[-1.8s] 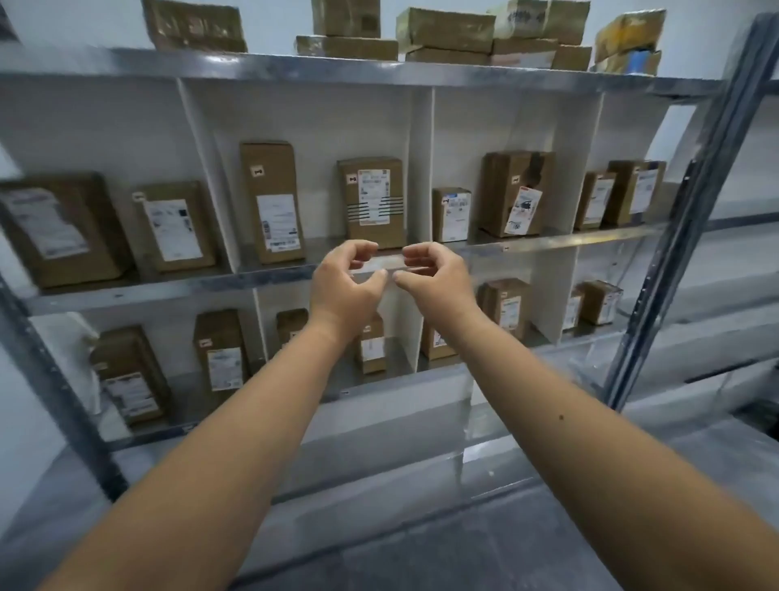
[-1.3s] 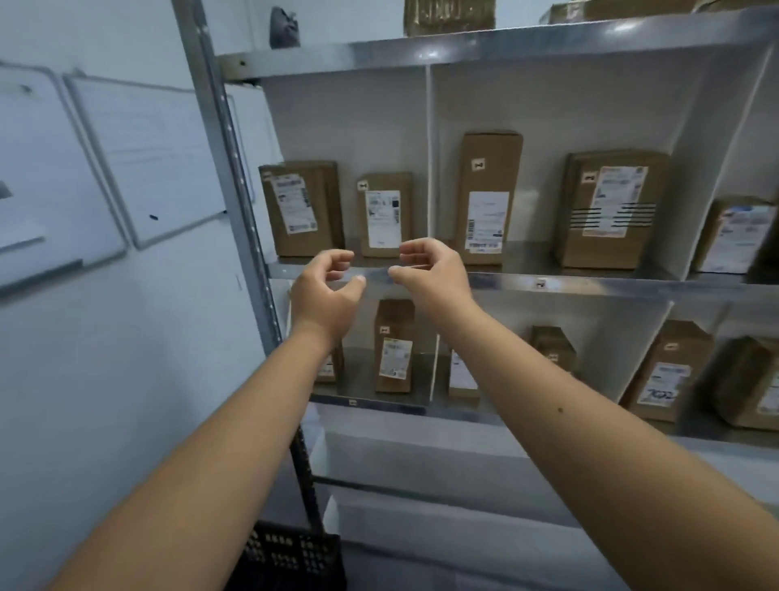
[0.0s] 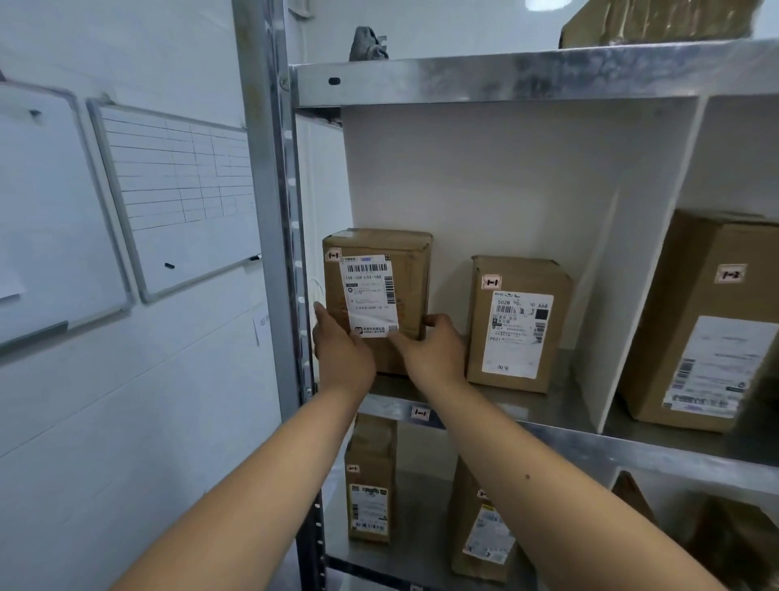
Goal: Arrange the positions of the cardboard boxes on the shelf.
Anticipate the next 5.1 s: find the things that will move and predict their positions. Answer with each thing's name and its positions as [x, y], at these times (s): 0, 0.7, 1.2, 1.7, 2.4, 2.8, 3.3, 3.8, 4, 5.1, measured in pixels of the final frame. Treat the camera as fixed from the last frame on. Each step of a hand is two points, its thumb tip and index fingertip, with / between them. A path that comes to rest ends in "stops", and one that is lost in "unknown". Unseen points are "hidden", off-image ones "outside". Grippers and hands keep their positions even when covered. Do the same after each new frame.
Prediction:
small cardboard box with large white label: [519, 324] [519, 324] [519, 324] [519, 324] [506, 319] [507, 313] [510, 310] [513, 320] stops
tall narrow cardboard box: [708, 322] [708, 322] [708, 322] [708, 322] [708, 322] [708, 322] [708, 322] [708, 322] [708, 322] [687, 312]
left hand: [349, 334]/[311, 303] [350, 327]/[311, 300] [411, 336]/[380, 300] [492, 342]/[461, 306] [478, 354]/[479, 330] [483, 346]/[478, 325] [496, 351]/[476, 319] [548, 373]/[531, 336] [619, 388]/[605, 360] [662, 379]/[658, 357]
right hand: [389, 329]/[415, 321] [391, 326]/[424, 314] [422, 328]/[440, 308] [530, 347]/[548, 327] [528, 353]/[551, 332] [526, 348]/[546, 327] [525, 351]/[561, 326] [564, 371]/[579, 357] [647, 388]/[669, 374] [710, 380]/[711, 359]

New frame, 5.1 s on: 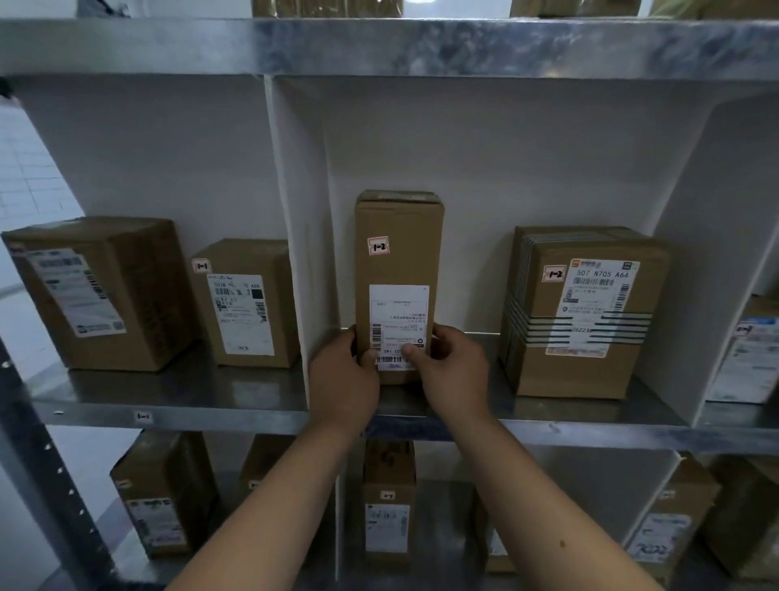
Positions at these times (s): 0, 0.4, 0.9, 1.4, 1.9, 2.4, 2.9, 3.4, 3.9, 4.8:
cardboard box with striped tape: [582, 311] [582, 311] [582, 311] [582, 311] [563, 309] [561, 300] stops
small box with blue-and-white label: [745, 353] [745, 353] [745, 353] [745, 353] [745, 353] [745, 353] [745, 353] [745, 353] [745, 353] [703, 332]
left hand: [372, 350]/[374, 330] [375, 349]/[376, 328] [404, 355]/[385, 322] [563, 360]/[538, 326] [539, 356]/[530, 335] [532, 346]/[522, 323] [547, 339]/[515, 310] [754, 358]/[739, 343] outside [717, 360]/[694, 326]
right hand: [408, 347]/[414, 327] [409, 345]/[416, 326] [439, 357]/[460, 339] [638, 378]/[664, 352] [607, 357]/[614, 338] [594, 349]/[602, 330] [609, 354]/[626, 327] [748, 359]/[762, 348] outside [742, 340]/[737, 338]

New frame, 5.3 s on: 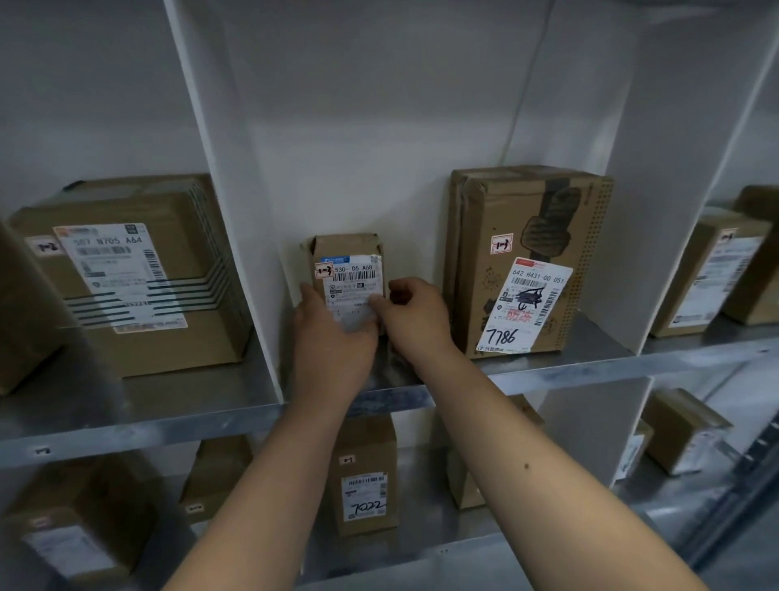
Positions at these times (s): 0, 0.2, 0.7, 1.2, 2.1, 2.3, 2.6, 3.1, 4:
large printed box marked 7786: [525, 262] [525, 262] [525, 262] [502, 255] [513, 256] [507, 259] stops
narrow box with orange-edged label: [706, 272] [706, 272] [706, 272] [706, 272] [706, 272] [706, 272] [706, 272] [706, 272] [627, 254]
left hand: [377, 308]/[324, 280] [376, 313]/[326, 267] [468, 291]/[435, 260] [490, 298]/[482, 272] [488, 291]/[470, 269] [514, 275]/[501, 260] [652, 272]/[641, 255] [774, 297]/[774, 254] [673, 277]/[658, 253]
right hand: [376, 293]/[386, 283] [389, 297]/[402, 282] [529, 274]/[541, 264] [551, 288]/[558, 263] [558, 285]/[567, 263] [586, 283]/[595, 263] [666, 276]/[679, 260] [773, 289]/[765, 266] [672, 274]/[681, 275]

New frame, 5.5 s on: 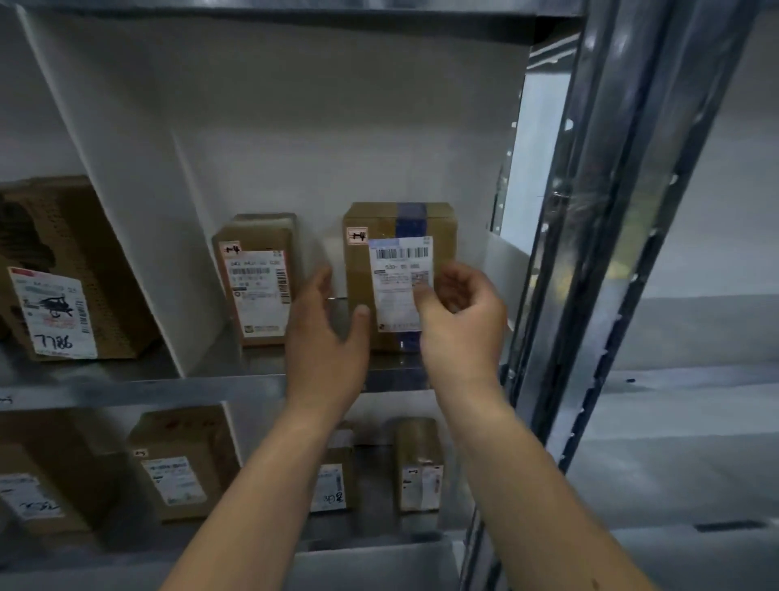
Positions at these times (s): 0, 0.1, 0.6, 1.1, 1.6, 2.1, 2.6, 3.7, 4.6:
cardboard box with blue tape: [399, 275] [399, 275] [393, 275] [395, 267] [390, 261] [390, 261] hidden hidden hidden
left hand: [363, 305]/[327, 263] [378, 308]/[342, 266] [386, 315]/[364, 291] [380, 303]/[357, 280] [378, 317]/[333, 282] [415, 485]/[409, 465] [418, 502]/[413, 480] [417, 509]/[392, 502] [316, 522]/[299, 488]
right hand: [422, 277]/[439, 260] [443, 283]/[468, 255] [430, 310]/[441, 290] [424, 294]/[436, 280] [443, 309]/[458, 297] [427, 476]/[439, 457] [426, 500]/[432, 478] [435, 526]/[433, 521] [340, 515]/[351, 514]

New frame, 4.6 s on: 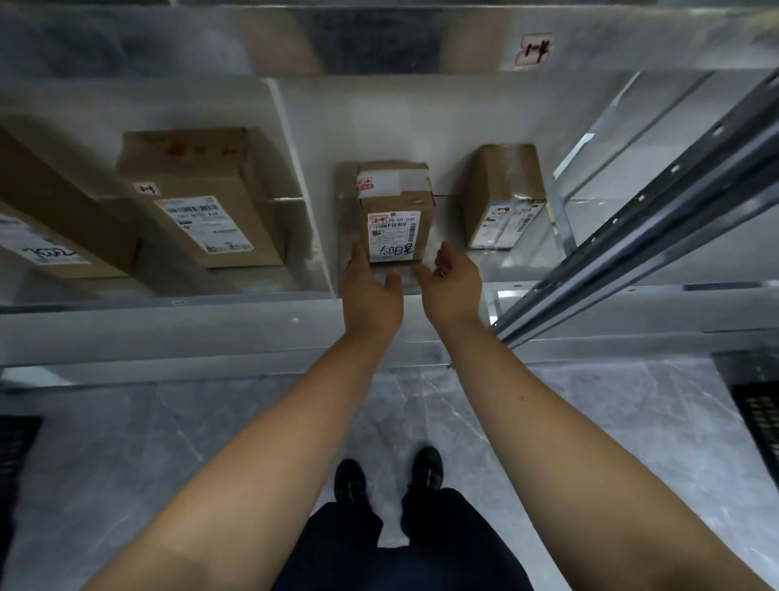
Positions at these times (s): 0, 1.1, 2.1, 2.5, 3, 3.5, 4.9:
cardboard box with red writing: [204, 199] [204, 199] [204, 199] [204, 199] [204, 199] [228, 193] [249, 187]
left hand: [390, 272]/[363, 237] [372, 228]/[372, 218] [350, 312]/[339, 296] [223, 318]/[220, 305] [199, 255]/[191, 224] [214, 244]/[195, 234] [95, 280]/[74, 256]
right hand: [417, 265]/[428, 265] [411, 225]/[420, 223] [398, 312]/[405, 302] [265, 334]/[290, 306] [219, 243]/[253, 217] [257, 249]/[275, 229] [138, 266]/[159, 265]

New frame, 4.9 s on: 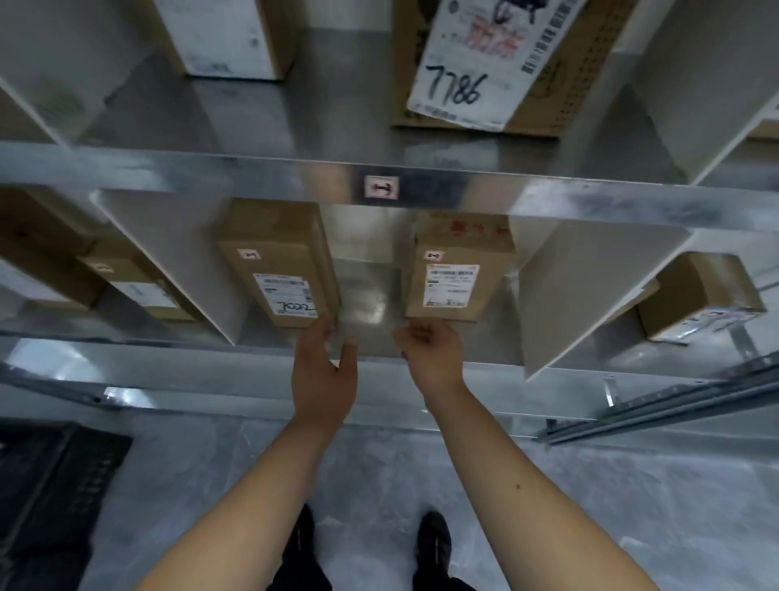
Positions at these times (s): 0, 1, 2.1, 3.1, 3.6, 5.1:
tall box marked 7022: [281, 263] [312, 261] [283, 256] [283, 256] [283, 256] hidden
slim small cardboard box: [140, 279] [140, 279] [140, 279] [140, 279] [154, 251] [120, 242]
left hand: [347, 339]/[329, 315] [278, 307]/[275, 299] [288, 301]/[283, 282] [113, 317]/[118, 309] [152, 299]/[162, 287] outside
right hand: [394, 333]/[399, 331] [309, 305]/[322, 301] [320, 304]/[338, 300] [140, 313]/[164, 298] [170, 300]/[175, 291] [22, 302]/[67, 294]

